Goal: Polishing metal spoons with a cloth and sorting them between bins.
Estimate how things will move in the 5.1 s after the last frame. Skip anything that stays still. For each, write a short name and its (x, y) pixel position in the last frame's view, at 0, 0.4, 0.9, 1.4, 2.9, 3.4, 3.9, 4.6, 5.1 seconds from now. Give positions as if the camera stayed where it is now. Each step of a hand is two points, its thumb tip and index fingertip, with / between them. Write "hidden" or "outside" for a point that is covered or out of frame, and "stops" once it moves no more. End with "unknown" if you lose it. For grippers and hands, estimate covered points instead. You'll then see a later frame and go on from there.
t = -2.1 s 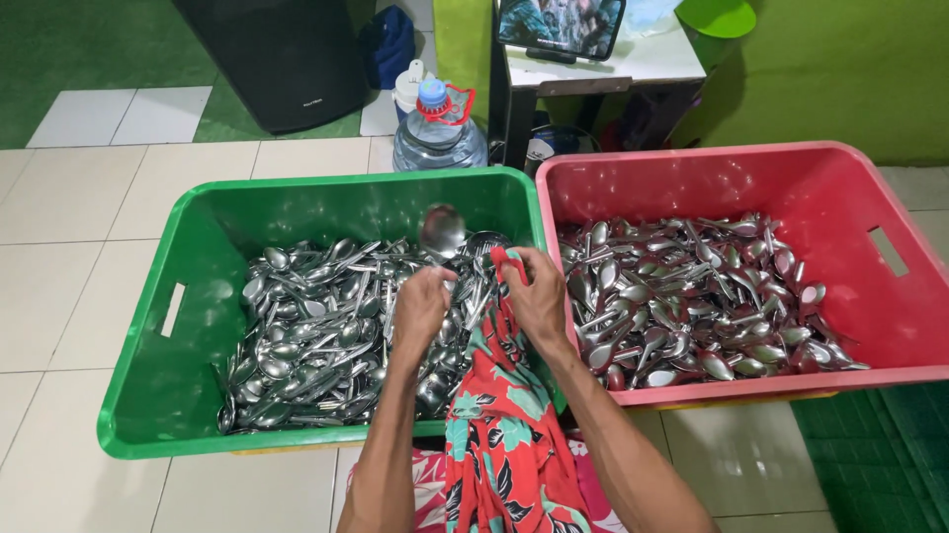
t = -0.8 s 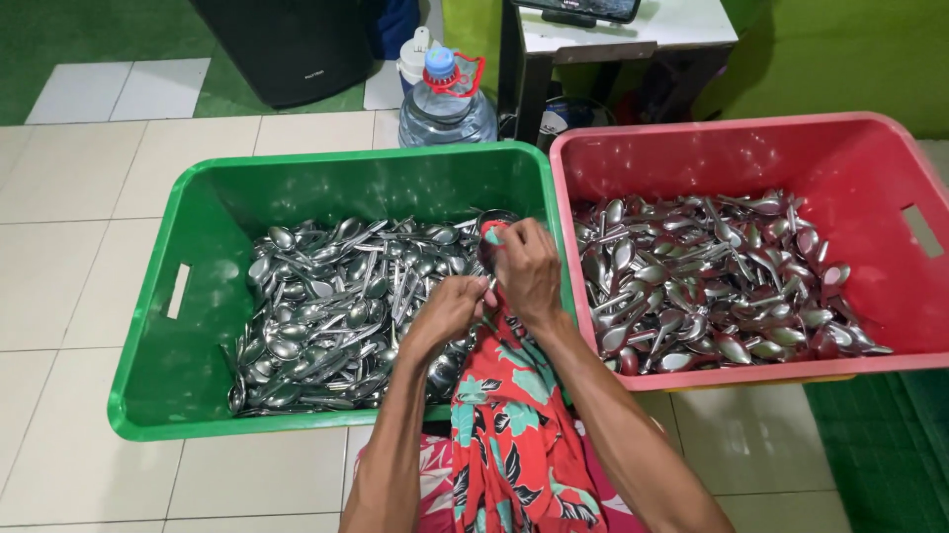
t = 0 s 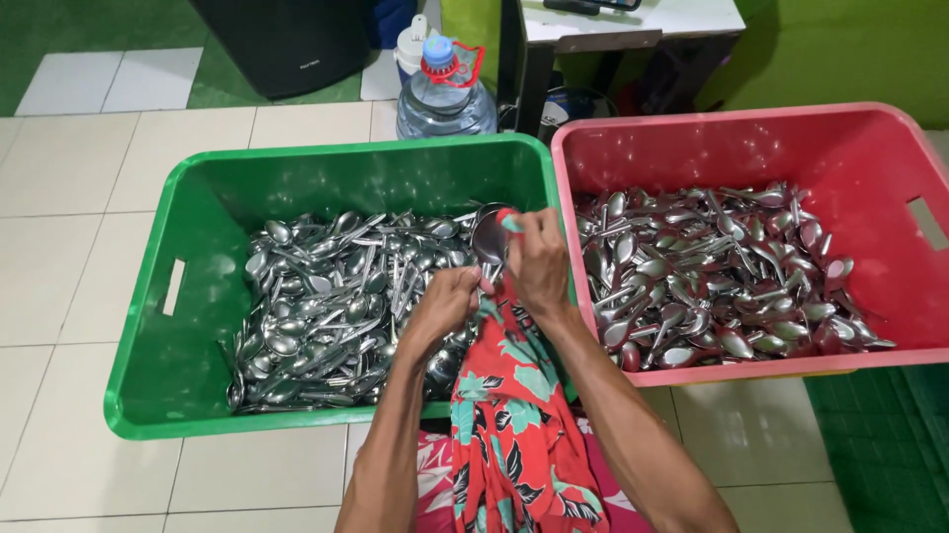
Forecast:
large round steel ladle: (491, 249) (480, 244) (480, 261) (491, 257) (456, 217) (492, 199) (545, 189) (437, 235) (443, 244)
left hand: (470, 276)/(487, 300) (458, 265)/(477, 278) (470, 272)/(476, 288) (475, 280)/(478, 295) (469, 243)/(477, 233) (492, 261)/(501, 256) (506, 291)/(511, 294) (441, 227)/(445, 231) (439, 228)/(443, 234)
right hand: (519, 236)/(513, 226) (517, 232)/(509, 223) (501, 243)/(492, 233) (510, 239)/(500, 231) (498, 238)/(484, 231) (497, 238)/(497, 228) (541, 223)/(546, 214) (479, 264)/(469, 252) (470, 275)/(464, 286)

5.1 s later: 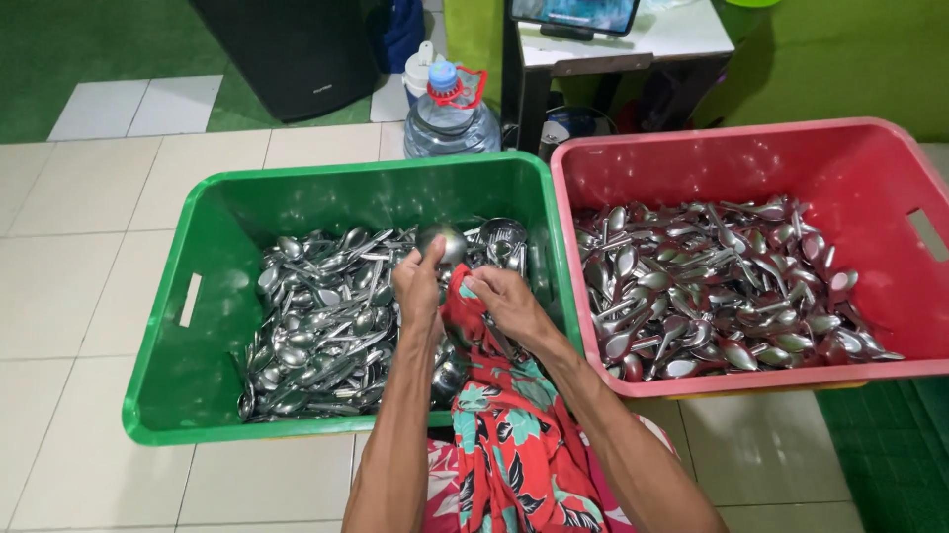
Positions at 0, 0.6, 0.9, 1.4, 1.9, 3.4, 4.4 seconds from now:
large round steel ladle: (445, 255) (420, 238) (405, 225) (494, 241) (433, 245) (800, 206) (800, 206)
left hand: (441, 238)/(444, 244) (418, 233)/(428, 238) (420, 248)/(430, 238) (475, 253)/(501, 280) (437, 268)/(437, 256) (429, 300)/(425, 310) (455, 248)/(455, 259)
right hand: (471, 284)/(465, 295) (470, 302)/(472, 297) (468, 308)/(472, 313) (521, 227)/(516, 219) (489, 291)/(482, 287) (519, 255)/(519, 239) (473, 299)/(464, 268)

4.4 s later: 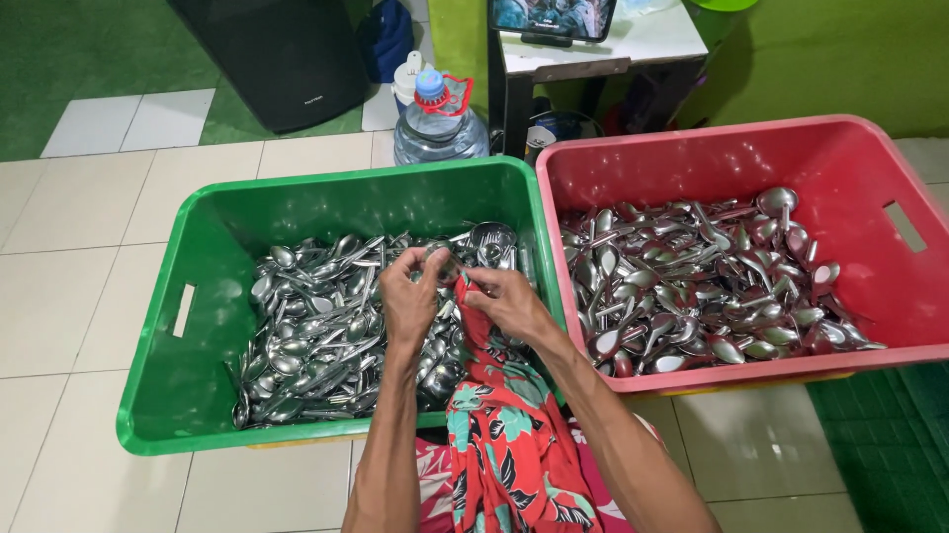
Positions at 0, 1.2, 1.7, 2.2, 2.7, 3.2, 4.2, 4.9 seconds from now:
steel spoon: (446, 272) (413, 240) (490, 208) (440, 227) (464, 249) (493, 277) (466, 261) (476, 282)
left hand: (447, 252)/(448, 263) (398, 236)/(422, 248) (500, 295)/(488, 311) (454, 253)/(472, 249) (449, 275)/(471, 287) (475, 295)/(489, 319) (451, 285)/(462, 293) (476, 296)/(485, 308)
right hand: (466, 302)/(457, 272) (484, 306)/(472, 304) (512, 267)/(501, 263) (478, 294)/(472, 294) (509, 262)/(502, 242) (539, 238)/(527, 224) (524, 245)/(519, 236) (491, 262)/(487, 258)

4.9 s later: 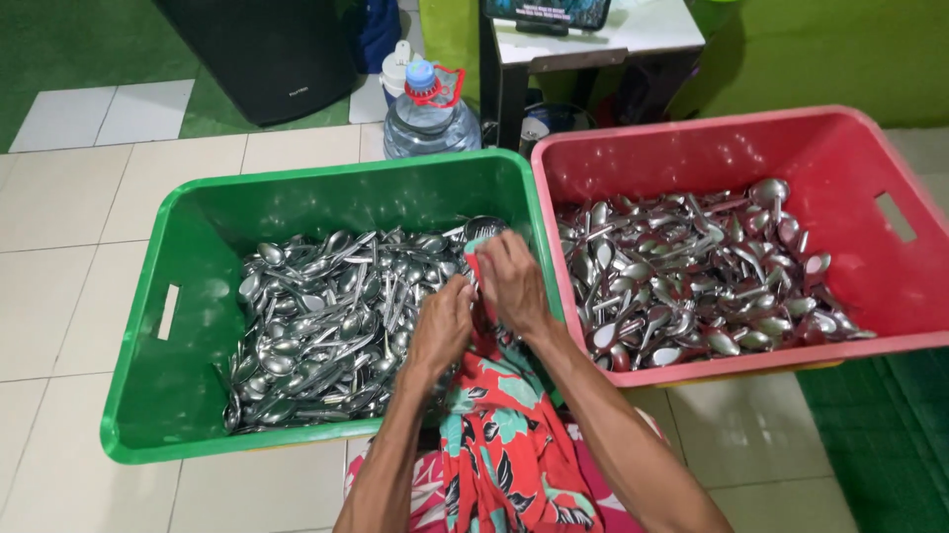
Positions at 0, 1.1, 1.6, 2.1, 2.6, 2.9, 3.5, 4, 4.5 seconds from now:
steel spoon: (469, 275) (479, 231) (419, 257) (391, 252) (471, 248) (478, 256) (478, 235) (435, 262) (402, 267)
left hand: (469, 289)/(479, 301) (472, 270)/(480, 314) (419, 245)/(434, 238) (390, 245)/(416, 242) (457, 273)/(475, 290) (459, 282)/(477, 296) (458, 279)/(473, 251) (429, 249)/(450, 245) (390, 246)/(409, 243)
right hand: (483, 254)/(480, 251) (486, 250)/(481, 240) (441, 293)/(437, 297) (444, 313)/(443, 321) (479, 263)/(474, 250) (516, 237)/(509, 224) (485, 258)/(481, 242) (463, 289)/(458, 295) (449, 320)/(444, 321)

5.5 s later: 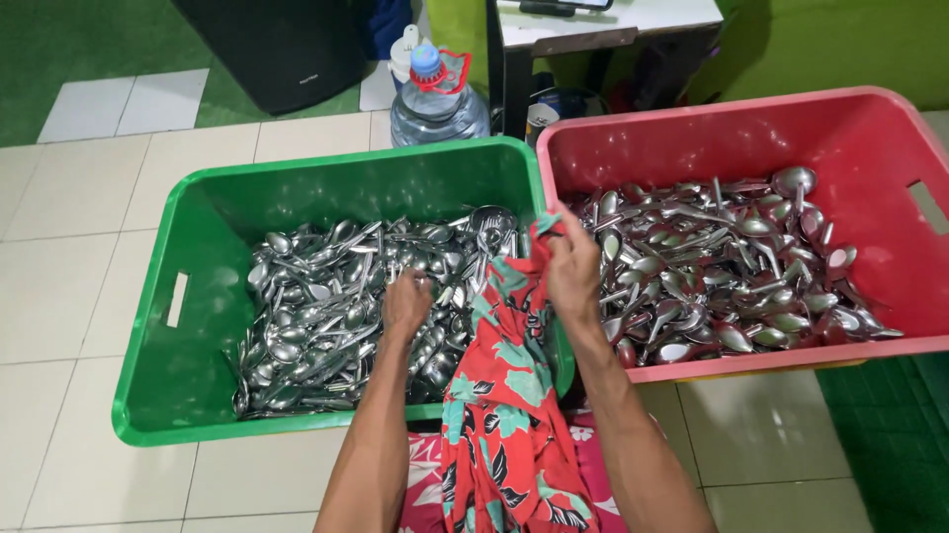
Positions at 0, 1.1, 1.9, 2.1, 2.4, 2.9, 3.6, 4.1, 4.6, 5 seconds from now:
red floral cloth: (507, 388) (509, 357) (511, 369) (512, 375) (509, 378) (509, 401) (509, 393) (511, 395) (508, 405) (507, 407)
steel spoon: hidden hidden hidden (432, 240) (418, 239) (440, 250) (450, 256) (443, 277) (426, 301) (433, 251)
left hand: (430, 284)/(429, 280) (445, 297)/(440, 303) (430, 269)/(427, 265) (426, 250)/(423, 251) (393, 245)/(393, 246) (409, 251)/(413, 251) (414, 250)/(415, 252) (399, 250)/(404, 251) (401, 252)/(407, 253) (405, 243)/(416, 242)
right hand: (555, 242)/(550, 203) (552, 237)/(556, 211) (542, 239)/(547, 215) (536, 242)/(536, 219) (533, 238)/(534, 225) (488, 253)/(485, 255) (508, 244)/(499, 233) (526, 250)/(515, 240) (471, 303)/(461, 292) (469, 281)/(459, 288)

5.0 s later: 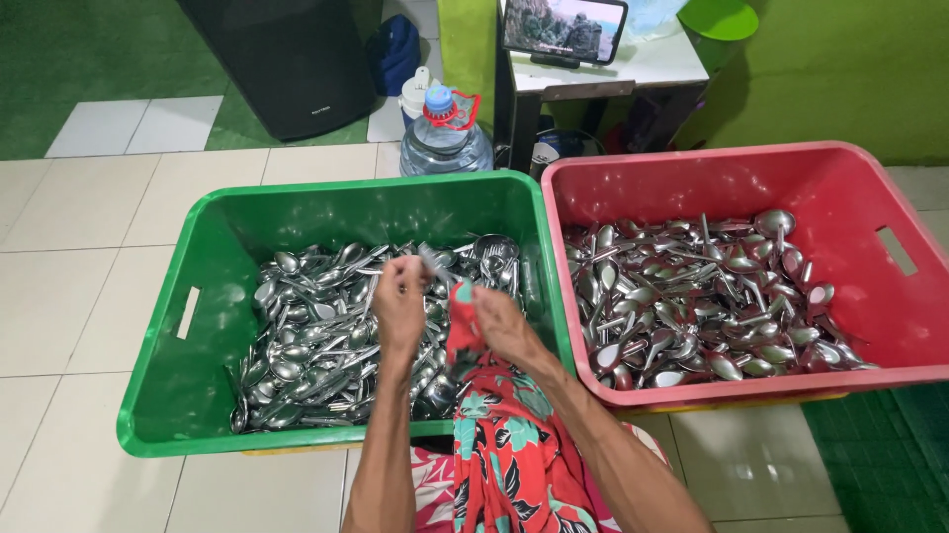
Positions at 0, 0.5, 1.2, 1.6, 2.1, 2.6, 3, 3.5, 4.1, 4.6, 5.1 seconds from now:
red floral cloth: (509, 426) (513, 407) (511, 413) (509, 414) (513, 416) (507, 414) (506, 403) (512, 405) (507, 415) (512, 408) (516, 410)
steel spoon: (443, 272) (507, 234) (487, 243) (470, 244) (452, 260) (412, 269) (459, 261) (504, 313) hidden hidden hidden
left hand: (419, 263)/(428, 263) (501, 318)/(509, 335) (478, 279)/(477, 281) (471, 274)/(478, 269) (466, 275)/(470, 282) (417, 261)/(429, 262) (469, 290)/(471, 275) (503, 317)/(506, 331) (484, 295)/(485, 275) (501, 315)/(507, 288) (498, 300)/(497, 278)
right hand: (476, 303)/(466, 310) (517, 268)/(508, 258) (516, 276)/(496, 283) (497, 289)/(478, 267) (491, 291)/(494, 308) (499, 291)/(491, 306) (533, 273)/(519, 267) (522, 267)/(514, 256) (508, 277)/(497, 276) (542, 266)/(536, 267) (553, 271)/(544, 261)

